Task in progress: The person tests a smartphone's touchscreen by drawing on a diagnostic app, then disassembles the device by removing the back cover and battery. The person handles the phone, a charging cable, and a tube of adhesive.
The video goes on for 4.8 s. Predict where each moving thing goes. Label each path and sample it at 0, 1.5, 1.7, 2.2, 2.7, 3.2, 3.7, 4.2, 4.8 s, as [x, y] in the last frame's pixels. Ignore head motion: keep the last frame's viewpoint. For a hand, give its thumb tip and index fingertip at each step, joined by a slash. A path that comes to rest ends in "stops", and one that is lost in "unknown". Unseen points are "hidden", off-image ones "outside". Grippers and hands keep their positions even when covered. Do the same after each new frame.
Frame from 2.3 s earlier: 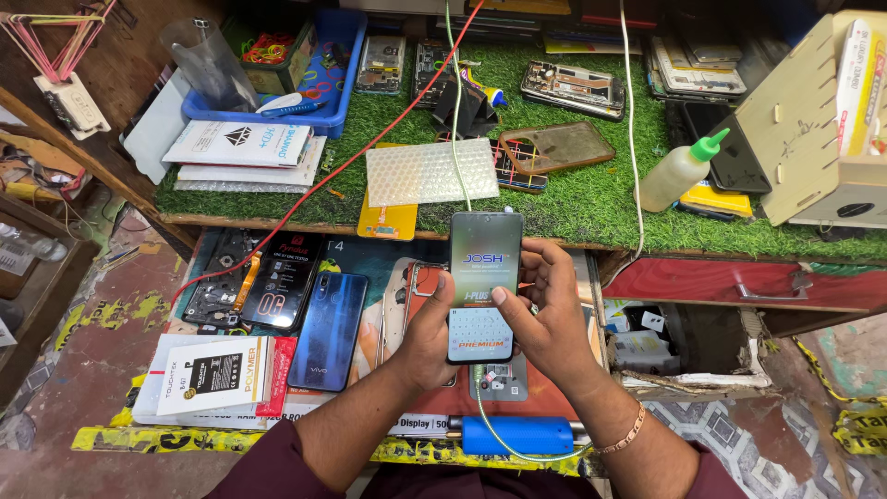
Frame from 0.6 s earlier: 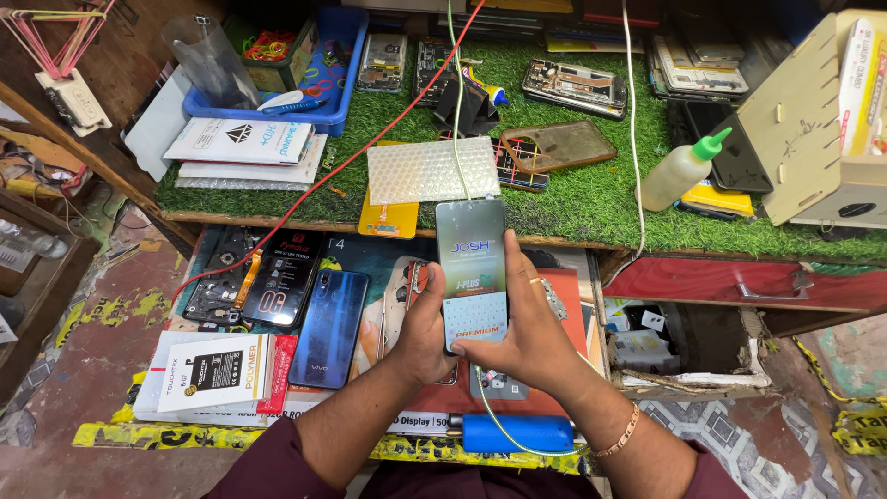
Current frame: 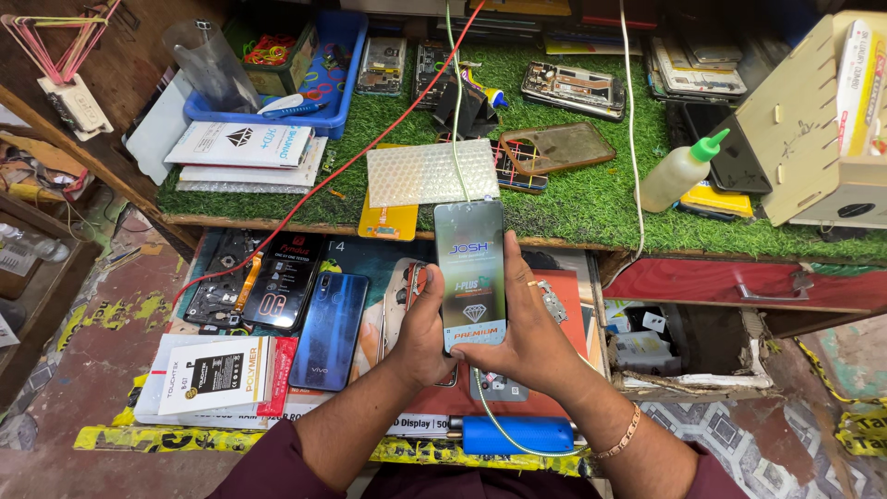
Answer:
left hand: [429, 266]/[490, 262] [437, 278]/[504, 272] [431, 277]/[503, 269] [428, 271]/[502, 266] [428, 270]/[495, 263] [441, 279]/[508, 275] [441, 279]/[504, 272] [435, 279]/[498, 269] [431, 275]/[497, 268]
right hand: [455, 356]/[515, 233] [474, 316]/[522, 233] [483, 313]/[516, 232] [480, 325]/[512, 231] [480, 333]/[514, 228] [476, 306]/[516, 239] [478, 317]/[513, 241] [472, 331]/[512, 235] [474, 339]/[510, 230]

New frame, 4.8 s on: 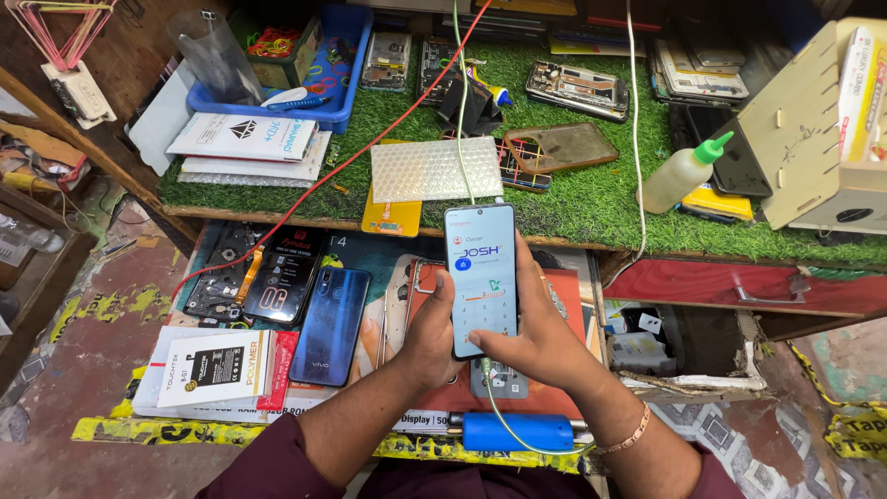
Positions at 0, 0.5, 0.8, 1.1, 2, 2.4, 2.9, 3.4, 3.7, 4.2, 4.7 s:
smartphone with JOSH-branded screen film: [481, 281] [489, 285] [490, 287] [487, 285] [482, 281] [480, 280] [477, 281] [468, 276] stops
left hand: [437, 272]/[502, 266] [446, 277]/[509, 274] [446, 280]/[511, 278] [444, 278]/[509, 275] [435, 269]/[509, 267] [436, 268]/[503, 262] [428, 267]/[504, 275] [420, 263]/[498, 269] [419, 262]/[497, 270] [419, 263]/[480, 257] [418, 265]/[480, 259]
right hand: [479, 337]/[517, 228] [485, 308]/[508, 247] [495, 301]/[508, 251] [483, 315]/[510, 246] [502, 319]/[513, 232] [479, 340]/[520, 228] [507, 303]/[507, 239] [515, 294]/[515, 253] [515, 293]/[509, 270] [471, 339]/[465, 295] [488, 322]/[488, 292]

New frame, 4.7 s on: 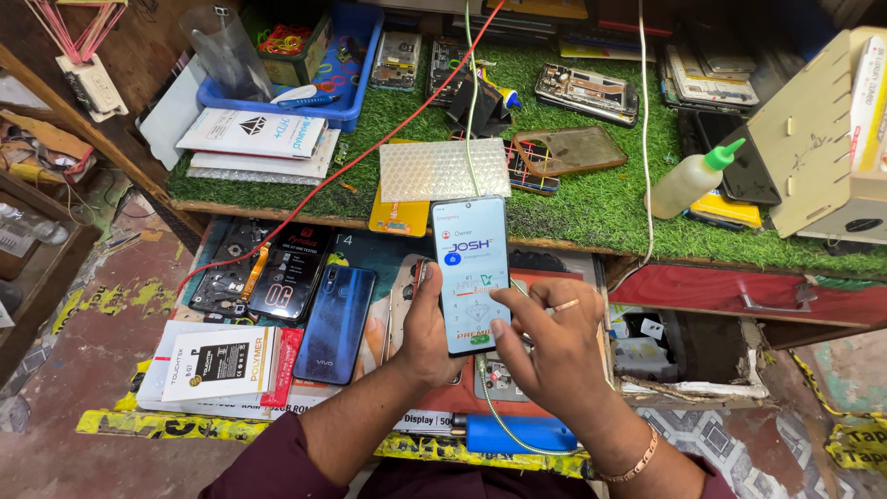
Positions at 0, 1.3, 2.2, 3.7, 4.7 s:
right hand: [497, 323]/[497, 294] [509, 333]/[503, 321] [483, 357]/[460, 323] [507, 326]/[498, 307] [500, 320]/[505, 274]

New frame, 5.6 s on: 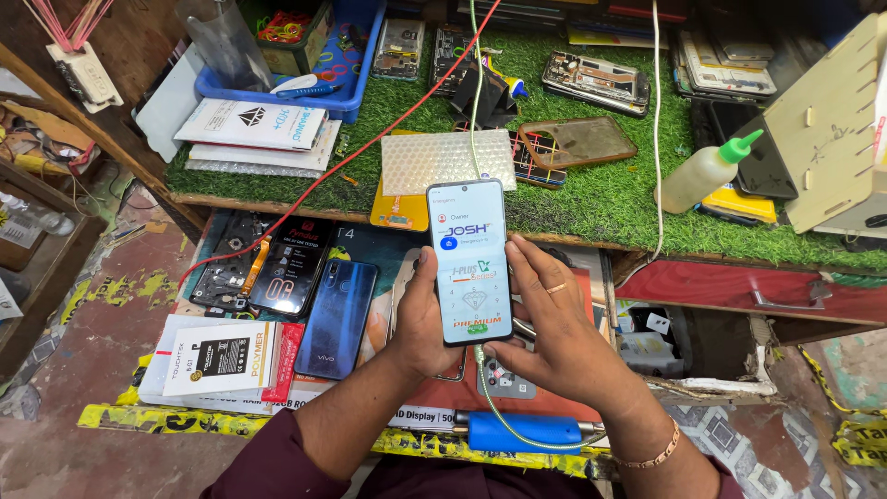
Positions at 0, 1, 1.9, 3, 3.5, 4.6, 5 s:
smartphone with JOSH-branded screen film: [470, 262] [468, 267] [468, 272] [460, 267] [465, 269] [483, 276] [481, 274]
left hand: [422, 246]/[499, 239] [418, 253]/[501, 258] [419, 264]/[490, 264] [410, 257]/[488, 260] [413, 256]/[490, 259] [438, 261]/[500, 261] [436, 259]/[496, 259]
right hand: [491, 350]/[512, 245] [487, 352]/[511, 245] [477, 348]/[484, 296] [477, 363]/[467, 317] [482, 367]/[458, 330] [517, 320]/[508, 291] [509, 341]/[489, 309]

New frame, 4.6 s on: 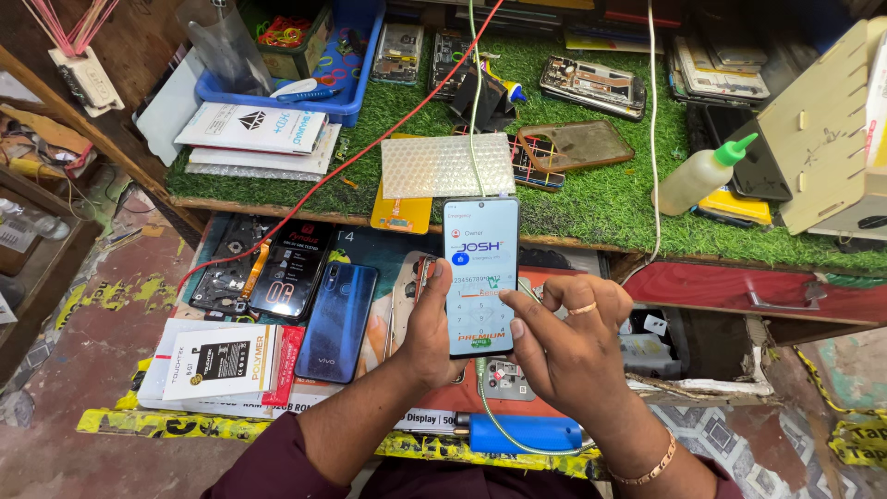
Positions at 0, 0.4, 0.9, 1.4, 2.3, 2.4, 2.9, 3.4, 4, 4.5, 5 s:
left hand: [436, 263]/[498, 262] [434, 260]/[494, 260] [430, 261]/[496, 260] [433, 259]/[501, 265] [442, 265]/[503, 264] [444, 265]/[507, 269] [443, 265]/[509, 267] [441, 267]/[506, 269] [439, 265]/[503, 267] [453, 269]/[513, 274] [449, 268]/[508, 272]
right hand: [515, 321]/[506, 292] [508, 342]/[488, 311] [494, 363]/[473, 327] [493, 369]/[472, 339] [511, 328]/[500, 299] [521, 323]/[511, 299] [511, 336]/[497, 315] [504, 358]/[484, 328] [500, 367]/[484, 342] [495, 346]/[478, 310] [510, 335]/[494, 310]

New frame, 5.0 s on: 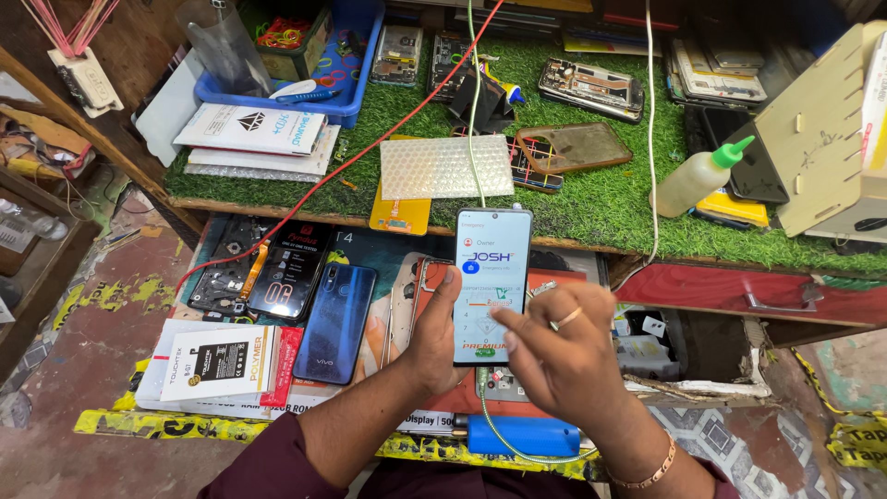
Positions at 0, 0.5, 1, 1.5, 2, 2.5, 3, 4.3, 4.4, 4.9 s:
right hand: [510, 335]/[493, 310] [508, 337]/[497, 313] [513, 343]/[497, 321] [501, 363]/[492, 341] [496, 333]/[479, 303] [489, 349]/[468, 317] [483, 360]/[462, 333] [517, 326]/[507, 308] [520, 322]/[508, 303] [503, 339]/[484, 310]

